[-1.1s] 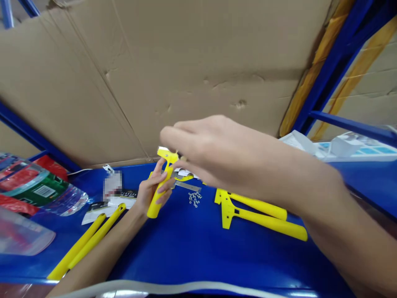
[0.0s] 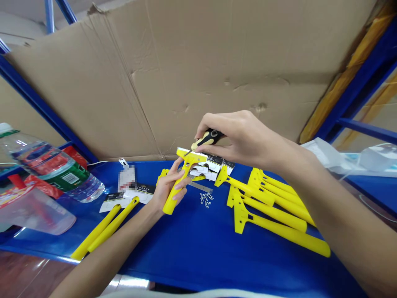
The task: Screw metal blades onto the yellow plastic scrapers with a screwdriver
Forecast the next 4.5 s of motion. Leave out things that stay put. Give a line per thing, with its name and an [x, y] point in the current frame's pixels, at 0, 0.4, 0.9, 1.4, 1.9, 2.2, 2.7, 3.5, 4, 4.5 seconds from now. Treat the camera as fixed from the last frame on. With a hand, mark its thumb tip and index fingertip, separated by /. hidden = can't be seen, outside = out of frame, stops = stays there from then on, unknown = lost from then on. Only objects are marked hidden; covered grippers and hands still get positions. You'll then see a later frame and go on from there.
yellow plastic scraper: [180, 182] [183, 182] [183, 181] [183, 184] [185, 183] [184, 183] [184, 181] [182, 184] [185, 186] [186, 188]
black and yellow screwdriver: [206, 140] [204, 141] [197, 142] [189, 136] [198, 138] [199, 138] [202, 133] [191, 140] [195, 139] [199, 139]
left hand: [184, 171]/[185, 155] [189, 172]/[187, 160] [189, 172]/[185, 162] [188, 173]/[188, 161] [190, 174]/[190, 164] [187, 174]/[188, 164] [189, 174]/[188, 164] [188, 174]/[187, 164] [191, 175]/[191, 166] [193, 177]/[192, 167]
right hand: [198, 149]/[201, 143] [200, 151]/[196, 139] [197, 148]/[190, 145] [180, 140]/[183, 138] [196, 143]/[191, 137] [197, 144]/[194, 138] [200, 141]/[191, 129] [187, 146]/[184, 139] [190, 147]/[187, 137] [192, 147]/[195, 142]

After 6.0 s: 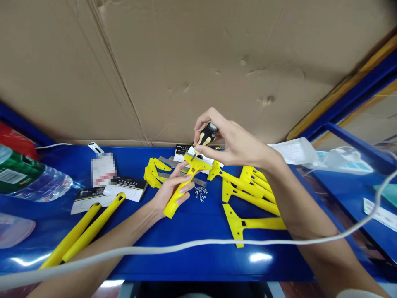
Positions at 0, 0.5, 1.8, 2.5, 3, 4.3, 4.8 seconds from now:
yellow plastic scraper: [182, 185] [182, 185] [184, 187] [171, 174] [156, 188] [188, 36] [211, 101]
black and yellow screwdriver: [205, 137] [203, 137] [209, 133] [233, 125] [208, 145] [215, 145] [223, 138]
black and white packaging card: hidden hidden hidden hidden [198, 154] [197, 137] [211, 127]
left hand: [192, 176]/[191, 160] [193, 177]/[191, 163] [196, 178]/[193, 164] [180, 166]/[177, 146] [170, 179]/[166, 160] [212, 22]/outside [228, 99]/[207, 47]
right hand: [198, 153]/[195, 135] [193, 154]/[193, 136] [195, 150]/[203, 130] [222, 129]/[224, 124] [204, 160]/[205, 147] [224, 147]/[205, 143] [222, 141]/[212, 138]

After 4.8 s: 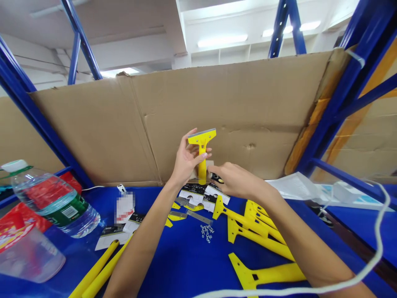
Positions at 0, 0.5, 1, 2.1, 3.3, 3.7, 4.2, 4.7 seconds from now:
yellow plastic scraper: [202, 156] [208, 176] [211, 177] [204, 190] [194, 185] [144, 263] [110, 272] [120, 269]
black and yellow screwdriver: [218, 178] [228, 162] [240, 152] [238, 164] [246, 158] [255, 175] [286, 261] [250, 234]
black and white packaging card: [208, 170] [206, 162] [214, 156] [206, 166] [203, 157] [161, 226] [145, 235] [147, 231]
yellow plastic scraper: [272, 275] [272, 275] [272, 275] [272, 275] [272, 275] [272, 275] [266, 275] [230, 233]
left hand: [211, 155]/[198, 130] [209, 161]/[209, 157] [199, 143]/[202, 137] [215, 173]/[206, 189] [201, 163]/[203, 169] [160, 225]/[157, 235] [143, 237]/[139, 226] [194, 238]/[193, 223]
right hand: [217, 180]/[209, 178] [216, 162]/[217, 160] [222, 155]/[226, 156] [220, 163]/[222, 168] [220, 158]/[215, 150] [225, 180]/[225, 178] [277, 285]/[270, 268] [226, 238]/[232, 234]

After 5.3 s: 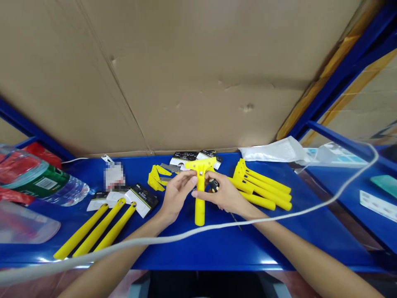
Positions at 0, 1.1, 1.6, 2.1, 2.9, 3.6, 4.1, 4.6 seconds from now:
black and yellow screwdriver: [215, 187] [215, 200] [221, 178] [195, 174] [201, 159] [200, 160] [198, 156] [187, 153]
yellow plastic scraper: [200, 189] [191, 181] [175, 175] [166, 173] [174, 175] [177, 189] [156, 179] [132, 176]
metal blade: [192, 183] [192, 183] [192, 183] [185, 180] [188, 158] [182, 164] [158, 154] [126, 147]
left hand: [197, 178]/[197, 175] [190, 174]/[183, 171] [176, 164]/[171, 163] [166, 159]/[164, 156] [174, 164]/[170, 163] [186, 169]/[184, 175] [155, 153]/[154, 163] [120, 146]/[125, 159]
right hand: [191, 195]/[204, 188] [191, 201]/[198, 196] [199, 181]/[203, 182] [192, 182]/[193, 178] [191, 163]/[195, 165] [187, 169]/[192, 169] [182, 156]/[189, 166] [154, 179]/[162, 175]

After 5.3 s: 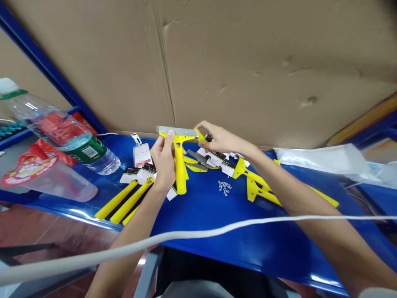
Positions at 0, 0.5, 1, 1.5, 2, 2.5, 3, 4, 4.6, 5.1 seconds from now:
black and yellow screwdriver: [209, 137] [283, 126] [256, 143] [237, 154] [233, 155] [235, 154] [237, 153] [242, 149] [244, 144] [231, 170]
yellow plastic scraper: [179, 162] [204, 183] [208, 187] [207, 187] [207, 186] [209, 187] [208, 186] [209, 185] [207, 174] [204, 169]
metal blade: [176, 131] [213, 155] [222, 160] [210, 153] hidden hidden hidden [216, 152] [213, 147] [205, 139]
yellow plastic clamp plate: [200, 135] [260, 118] [241, 144] [223, 158] [223, 163] [224, 163] [223, 164] [222, 161] [212, 152] [203, 144]
left hand: [174, 128]/[175, 142] [213, 152]/[211, 161] [220, 158]/[218, 164] [219, 159]/[216, 167] [222, 160]/[220, 170] [227, 165]/[224, 173] [228, 168]/[226, 170] [225, 167]/[225, 165] [217, 156]/[216, 153] [207, 148]/[205, 151]
right hand: [200, 146]/[195, 132] [253, 131]/[246, 130] [235, 148]/[249, 157] [223, 166]/[230, 163] [224, 171]/[226, 164] [225, 172]/[230, 165] [226, 166]/[227, 164] [228, 163]/[226, 163] [227, 147]/[231, 155] [235, 179]/[229, 180]

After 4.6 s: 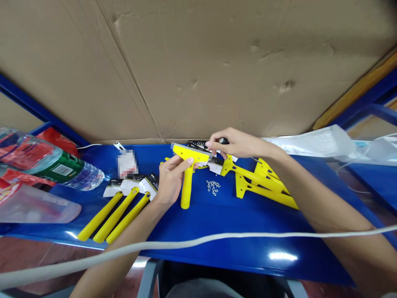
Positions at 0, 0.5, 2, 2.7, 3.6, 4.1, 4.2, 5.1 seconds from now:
black and yellow screwdriver: [223, 142] [218, 169] [218, 176] [201, 175] [215, 179] [223, 162] [223, 153] [216, 161]
yellow plastic scraper: [187, 179] [182, 174] [185, 176] [201, 195] [182, 184] [187, 191] [190, 193] [194, 200]
metal blade: [191, 149] [180, 142] [186, 146] hidden hidden hidden hidden hidden
yellow plastic clamp plate: [190, 155] [179, 148] [186, 152] hidden [183, 157] [191, 162] [194, 164] [201, 169]
left hand: [195, 158]/[195, 155] [183, 152]/[182, 154] [190, 155]/[189, 155] [198, 170]/[195, 167] [186, 156]/[194, 153] [196, 161]/[190, 165] [201, 164]/[193, 168] [208, 171]/[205, 170]
right hand: [206, 147]/[213, 154] [222, 177]/[216, 179] [222, 190]/[219, 189] [194, 177]/[193, 181] [220, 192]/[218, 192] [217, 170]/[217, 174] [214, 161]/[213, 164] [212, 175]/[209, 169]

